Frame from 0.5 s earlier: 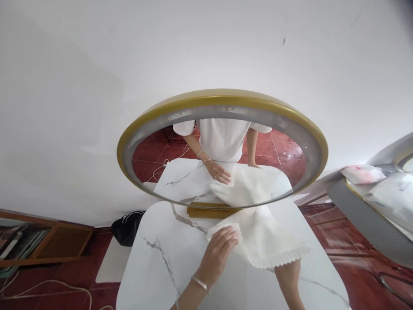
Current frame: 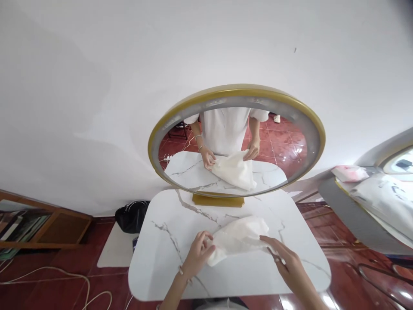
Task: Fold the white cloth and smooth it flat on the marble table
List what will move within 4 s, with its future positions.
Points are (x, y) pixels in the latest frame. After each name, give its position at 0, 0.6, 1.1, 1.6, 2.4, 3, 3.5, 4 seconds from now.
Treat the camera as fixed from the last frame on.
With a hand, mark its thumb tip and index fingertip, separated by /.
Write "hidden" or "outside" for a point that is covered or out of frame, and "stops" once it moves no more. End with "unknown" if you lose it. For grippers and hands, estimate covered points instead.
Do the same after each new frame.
white cloth: (237, 239) (238, 265) (238, 258) (221, 261) (271, 256) (316, 265) (344, 257) outside
left hand: (214, 245)/(213, 242) (217, 271)/(227, 261) (207, 260)/(214, 254) (184, 250)/(192, 252) (228, 232)/(227, 230) (255, 241)/(244, 242) (283, 252)/(273, 254) (270, 249)/(278, 258)
right hand: (276, 257)/(261, 239) (274, 259)/(261, 248) (278, 259)/(274, 261) (265, 300)/(259, 300) (323, 244)/(321, 245) (382, 247)/(376, 247) outside outside/(397, 261)

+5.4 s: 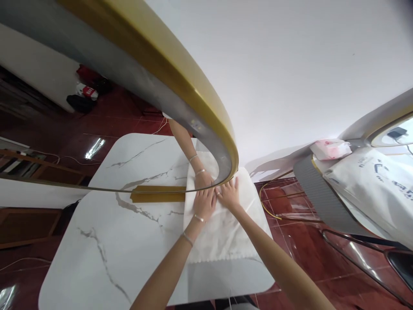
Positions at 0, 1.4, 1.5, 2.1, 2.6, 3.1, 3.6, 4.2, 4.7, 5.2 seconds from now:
white cloth: (221, 222) (228, 205) (227, 197) (211, 240) (208, 242) (160, 247) (169, 251) (115, 255) (110, 252) (122, 225)
left hand: (215, 196)/(215, 185) (219, 221)/(216, 204) (219, 212)/(215, 196) (199, 267)/(195, 248) (193, 206)/(186, 192) (146, 211)/(135, 199) (203, 218)/(204, 201) (151, 220)/(153, 202) (119, 217)/(119, 202) (121, 196)/(128, 186)
right hand: (215, 188)/(216, 177) (236, 209)/(239, 193) (236, 201)/(238, 186) unknown

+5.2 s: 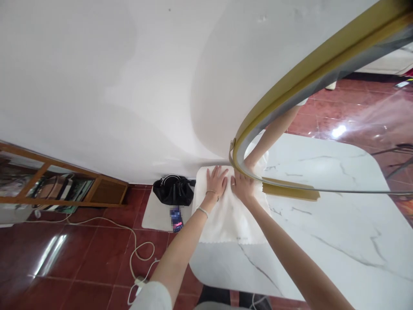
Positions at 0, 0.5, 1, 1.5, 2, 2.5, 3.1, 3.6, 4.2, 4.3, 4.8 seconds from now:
white cloth: (227, 207) (231, 221) (228, 223) (250, 247) (234, 243) (288, 250) (262, 246) (296, 257) (336, 268) outside outside
left hand: (225, 178)/(227, 170) (233, 204)/(227, 186) (224, 213)/(218, 195) (244, 251)/(239, 228) (225, 236)/(222, 217) (281, 249)/(274, 224) (251, 237)/(248, 220) (267, 219)/(274, 211) (353, 288)/(395, 291) outside unknown
right hand: (234, 177)/(236, 169) (235, 192)/(234, 181) (227, 204)/(224, 192) (246, 240)/(245, 223) (231, 236)/(228, 221) (285, 251)/(287, 233) (254, 225)/(255, 209) (286, 235)/(298, 223) (299, 257)/(314, 236) unknown

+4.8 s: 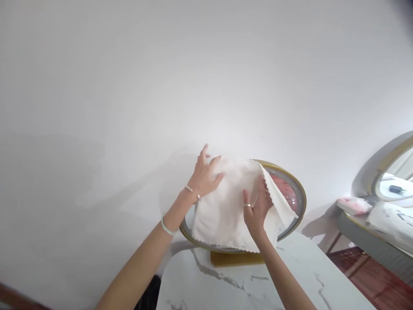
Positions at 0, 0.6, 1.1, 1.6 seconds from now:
white cloth: (236, 204) (223, 194) (238, 196) (224, 206)
left hand: (223, 172)/(222, 157) (198, 163)/(200, 162) (236, 171)/(233, 160) (184, 199)/(184, 189)
right hand: (246, 190)/(259, 175) (222, 194)/(228, 176) (253, 191)/(274, 181) (202, 205)/(212, 202)

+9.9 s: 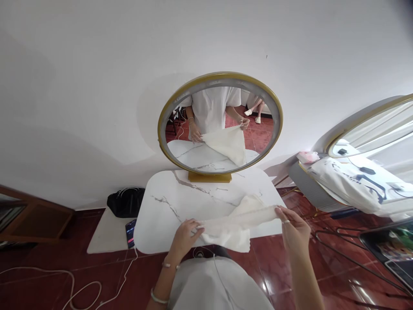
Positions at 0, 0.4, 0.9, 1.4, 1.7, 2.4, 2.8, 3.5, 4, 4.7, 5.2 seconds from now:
white cloth: (237, 224) (235, 196) (232, 206) (232, 205) (252, 193) (271, 209) (257, 209) (247, 196) (253, 203) (254, 193) (251, 185)
left hand: (205, 227)/(204, 230) (192, 184)/(193, 185) (172, 196)/(175, 197) (180, 189)/(189, 192) (198, 197)/(207, 199) (236, 180)/(239, 178) (236, 197)/(234, 189) (234, 174)/(230, 173) (239, 187)/(243, 178) (247, 200)/(247, 188) (248, 189)/(245, 180)
right hand: (276, 209)/(278, 206) (287, 181)/(296, 173) (297, 203)/(308, 195) (287, 183)/(296, 180) (308, 196)/(316, 192) (293, 178)/(292, 175) (265, 194)/(261, 189) (241, 173)/(239, 168) (251, 187)/(251, 178) (258, 191)/(260, 180) (256, 181)/(257, 172)

